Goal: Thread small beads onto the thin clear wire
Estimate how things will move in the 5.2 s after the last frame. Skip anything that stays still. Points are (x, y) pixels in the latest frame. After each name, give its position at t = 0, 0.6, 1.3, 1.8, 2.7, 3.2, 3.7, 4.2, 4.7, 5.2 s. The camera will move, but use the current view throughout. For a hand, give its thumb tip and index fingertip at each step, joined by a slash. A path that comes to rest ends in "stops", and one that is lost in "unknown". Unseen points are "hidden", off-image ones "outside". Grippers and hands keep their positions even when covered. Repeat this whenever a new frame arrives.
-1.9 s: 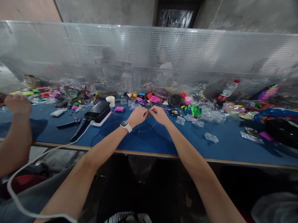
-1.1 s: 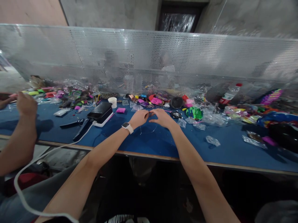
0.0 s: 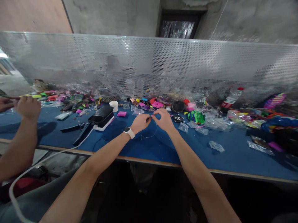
thin clear beading wire: (155, 132) (153, 130) (154, 130) (156, 131) (160, 128) (157, 130) (156, 131) (156, 132) (157, 130) (160, 131)
right hand: (152, 115)/(153, 115) (151, 116)/(148, 116) (153, 119)/(151, 112) (152, 121)/(150, 116) (154, 115)/(153, 119) (153, 113)/(155, 114) (151, 116)/(148, 116) (153, 120)/(151, 115) (150, 119)/(151, 119) (154, 114)/(155, 119)

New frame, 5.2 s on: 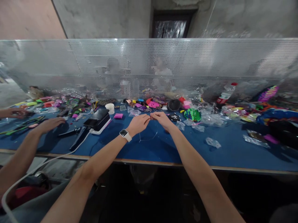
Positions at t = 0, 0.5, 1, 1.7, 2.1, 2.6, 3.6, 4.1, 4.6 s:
right hand: (150, 114)/(151, 120) (148, 116)/(150, 118) (149, 117)/(149, 118) (149, 118)/(146, 118) (149, 120)/(145, 113) (148, 124)/(146, 117) (148, 118)/(146, 115) (150, 123)/(145, 115) (148, 122)/(149, 120)

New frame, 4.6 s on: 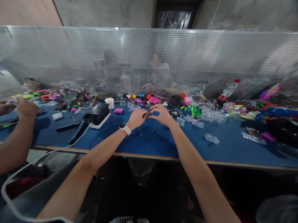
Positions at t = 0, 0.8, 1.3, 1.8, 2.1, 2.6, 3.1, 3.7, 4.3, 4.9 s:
thin clear beading wire: (155, 126) (157, 124) (153, 121) (153, 120) (152, 120) (152, 122) (153, 124) (153, 126) (154, 126) (153, 123)
right hand: (148, 117)/(150, 115) (150, 110)/(150, 114) (150, 108)/(149, 108) (149, 109)/(152, 109) (149, 109)/(148, 109) (148, 112)/(147, 113) (148, 115)/(147, 114) (149, 115)/(147, 115) (150, 111)/(149, 116) (149, 112)/(148, 113)

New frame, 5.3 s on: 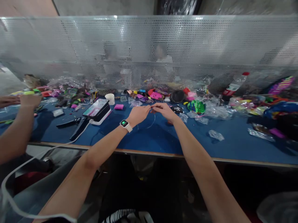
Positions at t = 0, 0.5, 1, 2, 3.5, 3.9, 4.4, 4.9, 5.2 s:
right hand: (152, 108)/(150, 109) (153, 108)/(152, 103) (151, 106)/(149, 100) (151, 107)/(149, 98) (154, 105)/(155, 110) (153, 105)/(152, 105) (151, 106)/(150, 108) stops

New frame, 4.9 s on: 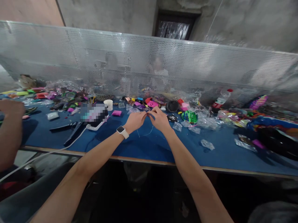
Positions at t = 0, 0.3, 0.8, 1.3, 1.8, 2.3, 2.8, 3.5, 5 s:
left hand: (145, 115)/(145, 116) (144, 116)/(146, 116) (145, 116)/(146, 115) (144, 117)/(147, 116) (144, 117)/(146, 116) (144, 115)/(144, 115) (142, 115)/(143, 115) (151, 122)/(152, 122) (146, 114)/(146, 118)
right hand: (149, 114)/(146, 114) (148, 115)/(146, 116) (149, 114)/(147, 114) (149, 115)/(146, 115) (149, 115)/(148, 117) (147, 115)/(146, 114) (147, 114)/(144, 113) (155, 123)/(155, 125) (148, 112)/(150, 109)

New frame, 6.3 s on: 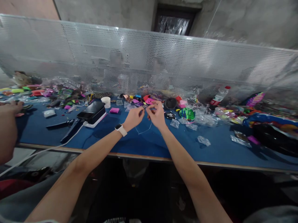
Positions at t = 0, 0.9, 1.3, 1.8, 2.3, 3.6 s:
thin clear beading wire: (150, 126) (149, 126) (150, 125) (144, 119) (142, 123) (140, 121)
left hand: (144, 110)/(144, 114) (143, 111)/(147, 109) (145, 112)/(148, 110) (145, 111)/(148, 110) stops

